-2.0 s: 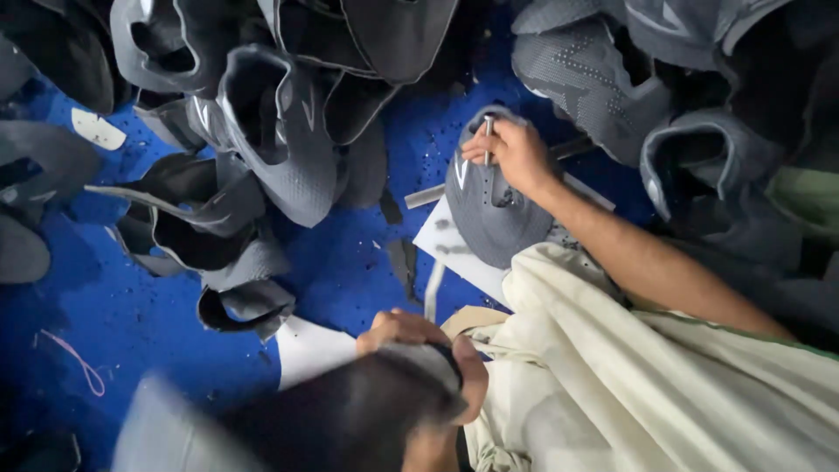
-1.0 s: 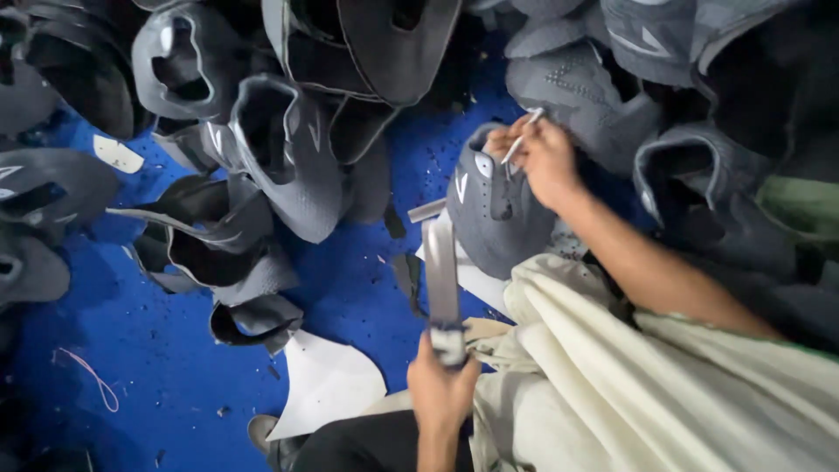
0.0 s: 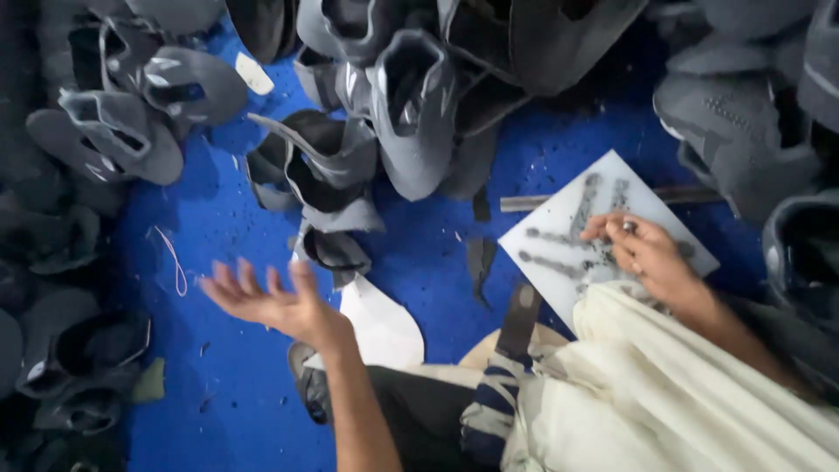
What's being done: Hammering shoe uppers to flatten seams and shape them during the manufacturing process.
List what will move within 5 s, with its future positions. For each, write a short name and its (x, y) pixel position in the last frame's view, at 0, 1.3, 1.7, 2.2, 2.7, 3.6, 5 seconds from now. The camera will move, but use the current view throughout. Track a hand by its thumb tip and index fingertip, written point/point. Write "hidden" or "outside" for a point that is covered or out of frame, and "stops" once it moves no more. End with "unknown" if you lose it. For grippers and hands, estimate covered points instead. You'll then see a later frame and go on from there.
flat metal bar with wrapped handle: (509, 354) (509, 354) (509, 354) (509, 354) (509, 354) (530, 335) (521, 372)
small metal hole punch: (628, 228) hidden hidden hidden hidden (631, 202) (624, 201)
grey shoe upper: (333, 252) (606, 154) (616, 181) (616, 181) (621, 203) (615, 215) (615, 215)
left hand: (293, 267)/(200, 281) (553, 192)/(580, 150) (555, 234)/(531, 188) (547, 238)/(528, 219) (562, 243)/(592, 222) (527, 387)/(495, 338) (576, 360)/(548, 333)
right hand: (614, 226)/(596, 225) (661, 177)/(650, 110) (697, 214)/(694, 173) (698, 223)/(693, 201) (661, 240)/(641, 202) (622, 204)/(621, 202) (618, 197)/(613, 208)

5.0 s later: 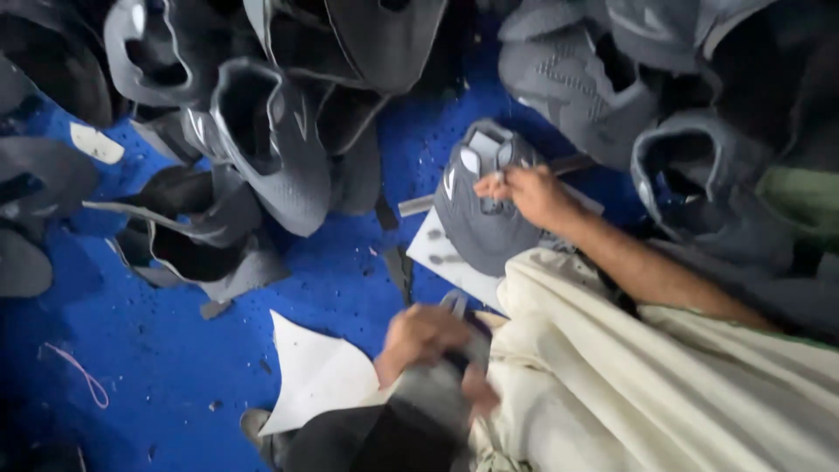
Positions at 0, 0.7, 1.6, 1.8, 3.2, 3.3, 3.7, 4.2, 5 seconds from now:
flat metal bar with wrapped handle: (419, 420) (491, 235) (415, 254) (382, 434) (347, 449) (412, 421) (326, 363) (337, 297) (391, 412)
small metal hole punch: (503, 181) hidden (512, 130) (499, 137) (476, 165) (478, 173) (480, 151) (477, 142) (476, 139)
left hand: (491, 362)/(457, 347) (502, 302)/(476, 296) (478, 310)/(448, 309) (486, 355)/(429, 346) (462, 361)/(422, 350) (465, 354)/(425, 350) (468, 349)/(406, 323) (462, 322)/(425, 327) (469, 327)/(424, 311)
right hand: (497, 179)/(497, 191) (499, 183)/(488, 179) (503, 121)/(498, 130) (497, 134)/(494, 139) (467, 166)/(464, 169) (473, 180)/(468, 186) (472, 151)/(470, 156) (468, 138)/(464, 146) (472, 137)/(467, 138)

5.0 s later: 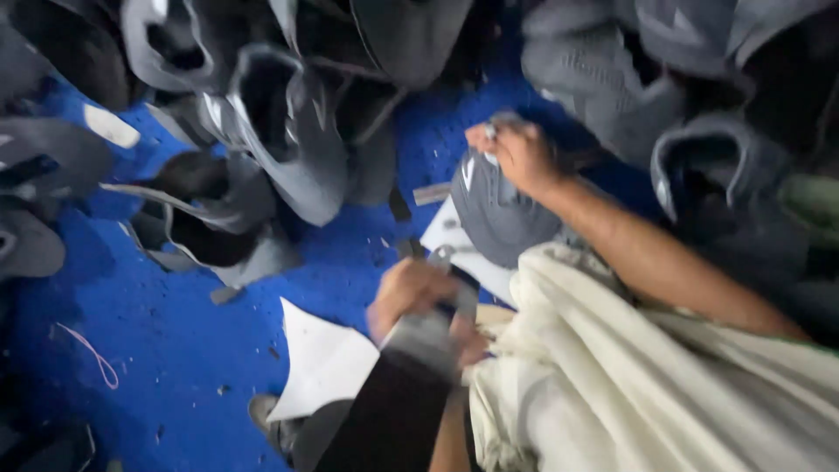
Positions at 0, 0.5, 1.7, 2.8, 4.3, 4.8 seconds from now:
flat metal bar with wrapped handle: (400, 400) (446, 350) (461, 346) (461, 346) (448, 329) (507, 252)
small metal hole punch: (490, 136) (558, 145) (550, 190) hidden (515, 170) (517, 166)
grey shoe upper: (201, 190) (201, 190) (280, 254) (496, 103) (510, 188) (510, 188)
left hand: (479, 321)/(434, 304) (461, 391)/(419, 376) (361, 292)/(348, 273) (447, 140)/(468, 88) (474, 394)/(434, 355) (516, 316)/(488, 305)
right hand: (486, 134)/(482, 135) (545, 150)/(536, 139) (540, 184)/(523, 188) (539, 101)/(512, 46) (509, 176)/(507, 178) (522, 207)/(508, 197)

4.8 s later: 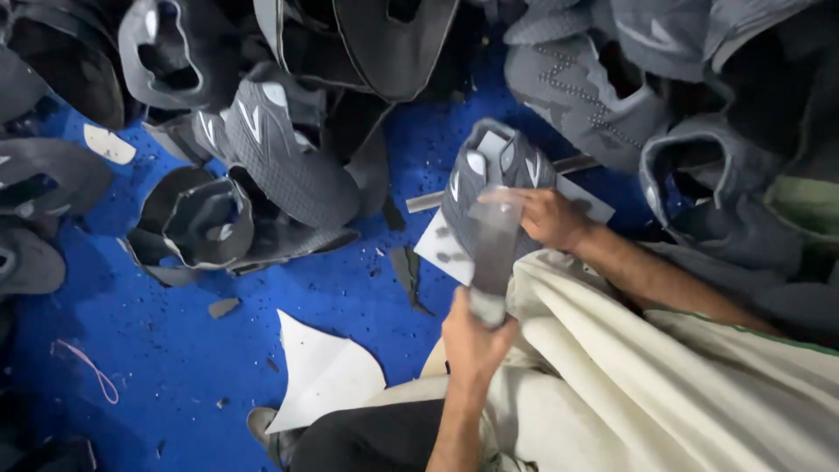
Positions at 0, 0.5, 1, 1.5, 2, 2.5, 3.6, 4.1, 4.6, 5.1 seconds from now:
flat metal bar with wrapped handle: (493, 256) (337, 346) (442, 253) (487, 226) (491, 219) (268, 427) (464, 248) (402, 408) (401, 404) (382, 412)
small metal hole punch: (502, 165) (503, 160) (515, 138) (511, 135) (507, 131) (503, 127) hidden (473, 174) (467, 157) (470, 144)
left hand: (505, 321)/(476, 311) (473, 369)/(430, 360) (483, 312)/(458, 301) (502, 296)/(471, 280) (503, 289)/(467, 267) (478, 331)/(428, 325) (484, 310)/(453, 298) (471, 319)/(440, 322) (462, 330)/(428, 323) (458, 311)/(426, 314)
right hand: (509, 206)/(495, 197) (494, 166)/(490, 174) (503, 148)/(497, 159) (497, 173)/(484, 167) (501, 164)/(491, 160) (504, 126)/(492, 128) (476, 202)/(464, 199) (468, 182)/(460, 182) (465, 163)/(462, 168) (467, 153)/(459, 154)

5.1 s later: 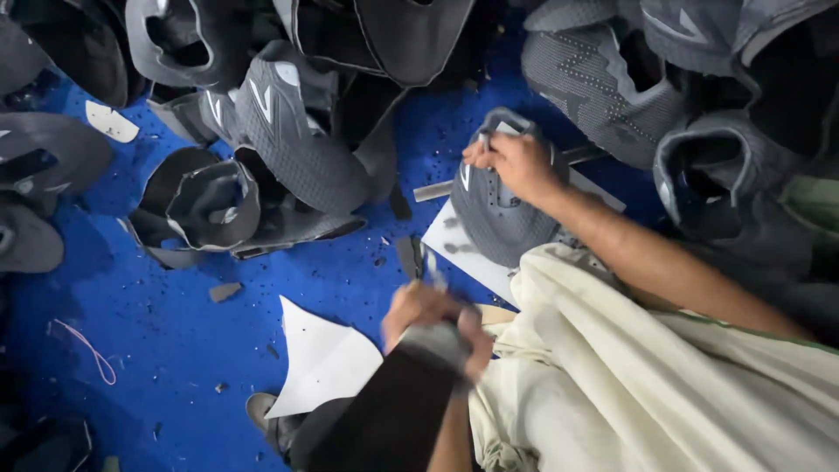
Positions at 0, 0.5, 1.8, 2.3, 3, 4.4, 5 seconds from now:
flat metal bar with wrapped handle: (393, 406) (256, 377) (445, 338) (445, 338) (445, 338) hidden (401, 299)
small metal hole punch: (485, 144) (488, 126) (569, 126) (564, 181) hidden (548, 157) (507, 180)
grey shoe upper: (506, 194) (506, 194) (483, 146) (9, 158) hidden hidden hidden
grey shoe upper: (214, 203) (214, 203) (214, 203) (214, 203) (502, 242) (506, 190) (506, 190)
left hand: (471, 309)/(439, 311) (463, 328)/(420, 317) (455, 154)/(435, 135) (113, 303)/(62, 270) (504, 269)/(503, 232) (503, 319)/(503, 270) (464, 390)/(398, 334)
right hand: (482, 153)/(474, 154) (482, 124)/(479, 130) (550, 125)/(540, 117) (550, 176)/(537, 179) (513, 260)/(508, 229) (546, 180)/(536, 170) (511, 186)/(498, 186)

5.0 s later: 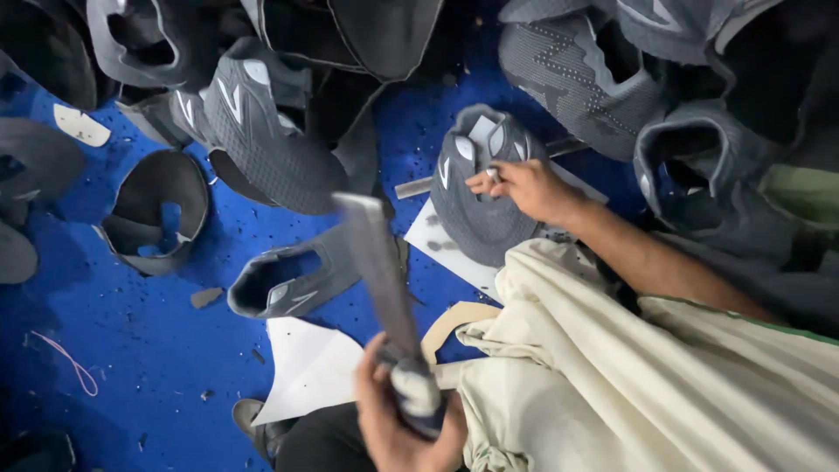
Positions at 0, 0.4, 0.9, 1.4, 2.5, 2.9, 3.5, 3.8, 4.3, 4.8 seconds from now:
flat metal bar with wrapped handle: (387, 302) (467, 253) (419, 390) (413, 396) (400, 391) (405, 268) (456, 248) (374, 434) (378, 428) (311, 414)
small metal hole punch: (493, 178) (509, 176) (499, 179) (495, 157) (498, 129) (478, 154) (474, 162) (473, 166) (471, 151) (472, 134)
left hand: (452, 393)/(384, 338) (495, 319)/(467, 301) (486, 309)/(459, 307) (472, 312)/(458, 316) (488, 283)/(451, 274) (458, 325)/(432, 322) (480, 310)/(454, 301) (470, 340)/(433, 338) (456, 332)/(414, 335) (459, 316)/(413, 321)
right hand: (497, 185)/(485, 184) (505, 179)/(496, 176) (499, 181)/(483, 174) (495, 167)/(484, 162) (501, 134)/(490, 132) (468, 154)/(464, 158) (469, 196)/(460, 187) (463, 167)/(462, 171) (462, 154)/(460, 158) (466, 133)/(465, 140)

